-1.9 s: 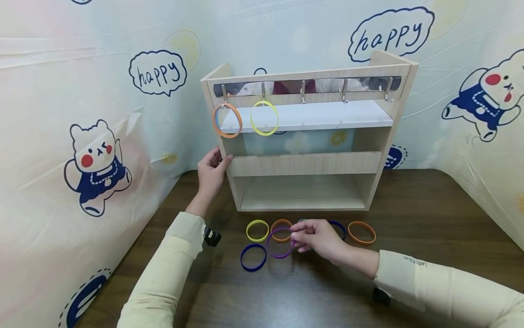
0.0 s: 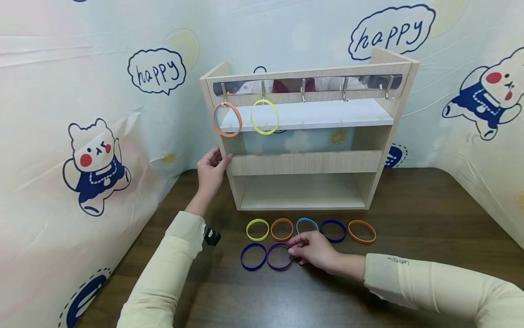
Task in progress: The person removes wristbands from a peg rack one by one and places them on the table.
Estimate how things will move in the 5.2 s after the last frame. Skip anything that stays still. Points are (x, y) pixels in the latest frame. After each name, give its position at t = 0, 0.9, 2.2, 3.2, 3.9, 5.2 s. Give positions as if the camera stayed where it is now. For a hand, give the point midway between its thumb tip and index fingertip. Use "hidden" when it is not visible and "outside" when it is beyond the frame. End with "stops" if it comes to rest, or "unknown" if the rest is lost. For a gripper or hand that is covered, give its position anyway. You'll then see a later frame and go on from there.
right hand: (281, 250) (281, 249) (271, 190) (271, 135) (266, 125) (265, 116)

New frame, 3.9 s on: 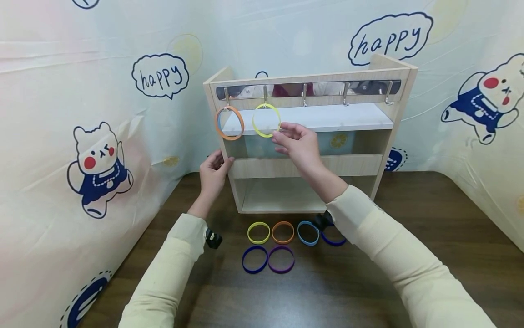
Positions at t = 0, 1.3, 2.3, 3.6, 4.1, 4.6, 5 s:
yellow wristband: (266, 120) (265, 113) (272, 140) (297, 206) (299, 227) (306, 240) (310, 250)
right hand: (268, 129) (267, 120) (278, 141) (301, 204) (303, 223) (309, 236) (313, 245)

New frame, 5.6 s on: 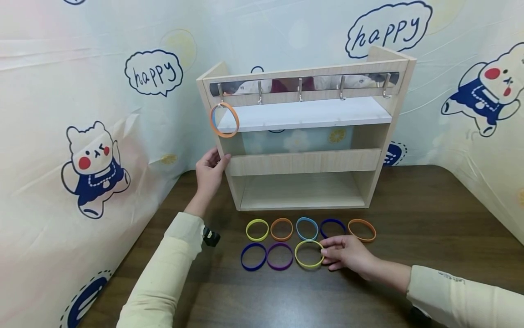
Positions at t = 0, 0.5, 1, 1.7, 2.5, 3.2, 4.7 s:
right hand: (313, 249) (312, 251) (311, 253) (313, 248) (298, 216) (272, 172) (227, 129)

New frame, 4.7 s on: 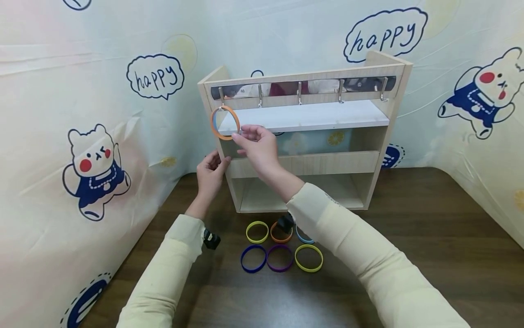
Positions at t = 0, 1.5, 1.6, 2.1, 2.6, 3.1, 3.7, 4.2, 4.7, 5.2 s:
orange wristband: (225, 123) (222, 122) (222, 121) (220, 115) (220, 122) (239, 139) (272, 163) (297, 181) (312, 199) (323, 216)
right hand: (228, 131) (223, 127) (223, 127) (222, 121) (225, 126) (245, 138) (278, 157) (301, 173) (317, 191) (326, 210)

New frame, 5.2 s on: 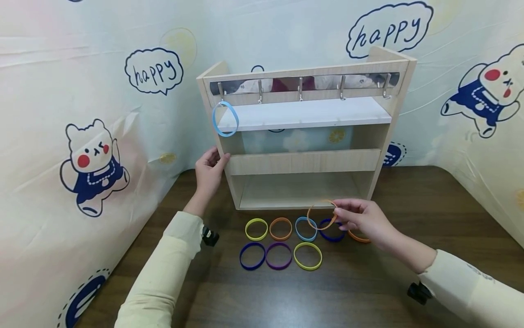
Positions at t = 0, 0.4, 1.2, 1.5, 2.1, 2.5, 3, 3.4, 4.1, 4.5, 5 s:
orange wristband: (323, 214) (329, 228) (338, 251) (340, 257) stops
right hand: (326, 208) (333, 220) (341, 240) (342, 246) (341, 249) (340, 249) (340, 250) (340, 250) (340, 236) (327, 216) (309, 191)

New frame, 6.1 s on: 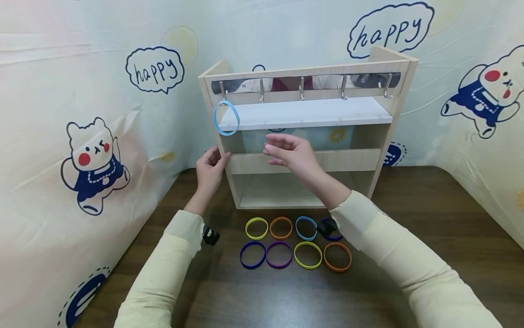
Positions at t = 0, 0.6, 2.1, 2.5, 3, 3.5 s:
light blue wristband: (226, 118) (226, 118) (224, 118) (222, 115) (221, 116) (246, 136)
right hand: (258, 142) (239, 128) (225, 124) (223, 119) (225, 122) (251, 138)

